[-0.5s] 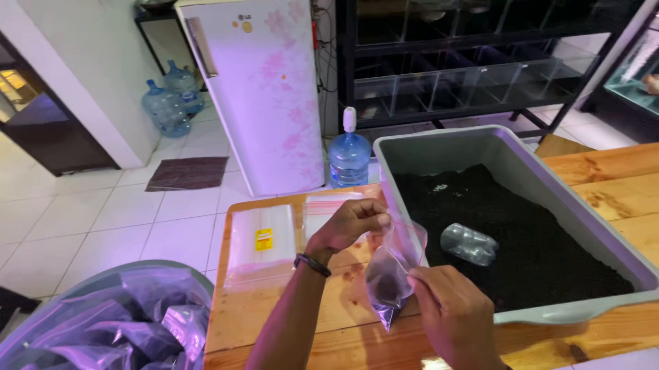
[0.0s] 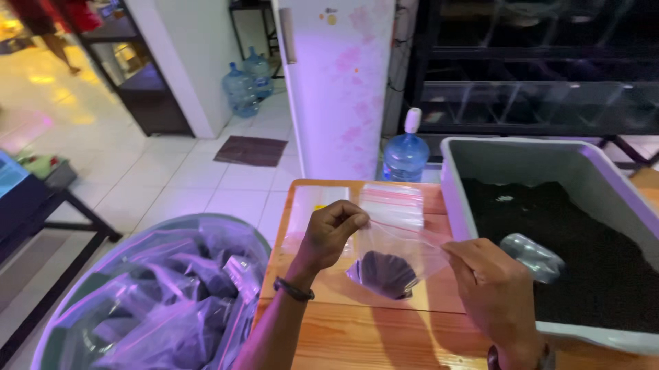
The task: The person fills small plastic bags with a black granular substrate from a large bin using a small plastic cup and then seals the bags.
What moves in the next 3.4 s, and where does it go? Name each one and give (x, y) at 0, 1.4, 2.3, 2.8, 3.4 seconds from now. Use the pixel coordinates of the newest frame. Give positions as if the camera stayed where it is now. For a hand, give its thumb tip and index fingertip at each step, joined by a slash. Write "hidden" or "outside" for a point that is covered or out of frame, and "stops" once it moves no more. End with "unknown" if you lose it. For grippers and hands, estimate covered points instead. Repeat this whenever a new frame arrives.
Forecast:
small clear zip bag of black substrate: (389, 262) (366, 279) (364, 281) (363, 280) (362, 271)
left hand: (365, 217)/(365, 223) (353, 245)/(356, 244) (376, 248)/(374, 240) (371, 249)/(373, 244) (320, 223)/(320, 224)
right hand: (447, 254)/(445, 249) (397, 251)/(391, 244) (381, 246)/(374, 241) (378, 246)/(375, 244) (382, 245)/(384, 240)

